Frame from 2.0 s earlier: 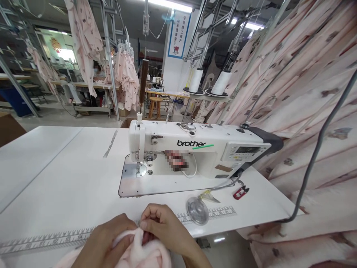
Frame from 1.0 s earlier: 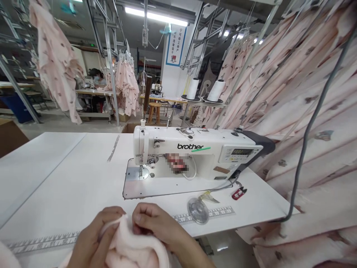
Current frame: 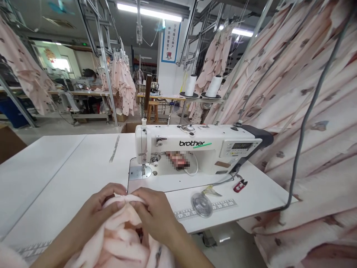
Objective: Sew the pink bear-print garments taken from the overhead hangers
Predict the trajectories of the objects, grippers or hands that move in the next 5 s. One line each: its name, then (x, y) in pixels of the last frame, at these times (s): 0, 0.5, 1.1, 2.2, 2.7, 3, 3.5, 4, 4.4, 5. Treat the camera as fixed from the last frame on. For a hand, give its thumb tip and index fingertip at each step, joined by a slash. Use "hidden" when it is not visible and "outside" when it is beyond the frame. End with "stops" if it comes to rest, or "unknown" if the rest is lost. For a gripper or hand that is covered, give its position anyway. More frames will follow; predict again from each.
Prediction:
pink bear-print garment: (123, 238) (134, 221) (134, 217) (133, 228) (137, 222) (138, 219) (140, 203) (138, 211) (136, 220) (136, 221)
left hand: (124, 197)/(125, 198) (141, 175)/(140, 178) (141, 173)/(140, 177) (140, 175)/(141, 178) (140, 171)/(142, 175) (139, 171)/(141, 172) (140, 170)/(142, 172) (139, 171)/(143, 171) (139, 170)/(142, 169) (139, 167)/(142, 165)
right hand: (136, 202)/(127, 205) (146, 177)/(146, 179) (145, 176)/(146, 178) (148, 176)/(149, 179) (152, 172)/(152, 173) unknown

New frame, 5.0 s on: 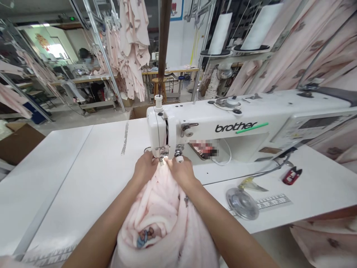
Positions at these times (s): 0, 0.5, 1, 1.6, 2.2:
pink bear-print garment: (159, 222) (161, 211) (161, 207) (161, 214) (161, 215)

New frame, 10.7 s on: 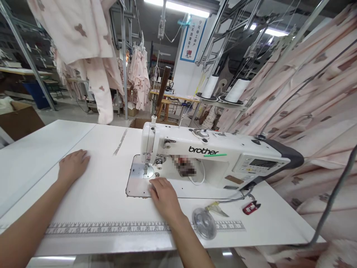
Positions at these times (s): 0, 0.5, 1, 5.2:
left hand: (88, 156)/(85, 152) (89, 154)/(87, 153) (87, 153)/(84, 154) (84, 153)/(72, 153)
right hand: (152, 189)/(148, 182) (153, 191)/(148, 185) (152, 192)/(146, 187) outside

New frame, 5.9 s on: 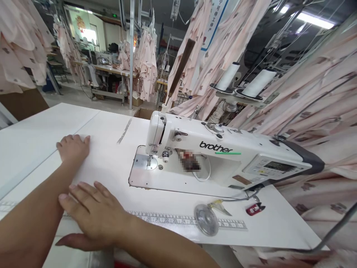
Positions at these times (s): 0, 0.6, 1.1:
right hand: (54, 246)/(64, 195) (58, 238)/(63, 197) (75, 213)/(85, 187)

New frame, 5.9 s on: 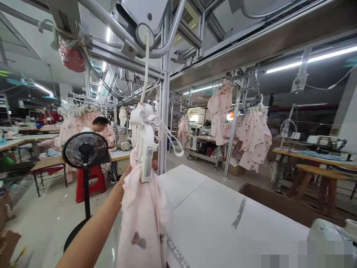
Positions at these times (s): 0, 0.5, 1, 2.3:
pink bear-print garment: hidden (80, 204) (194, 215) hidden

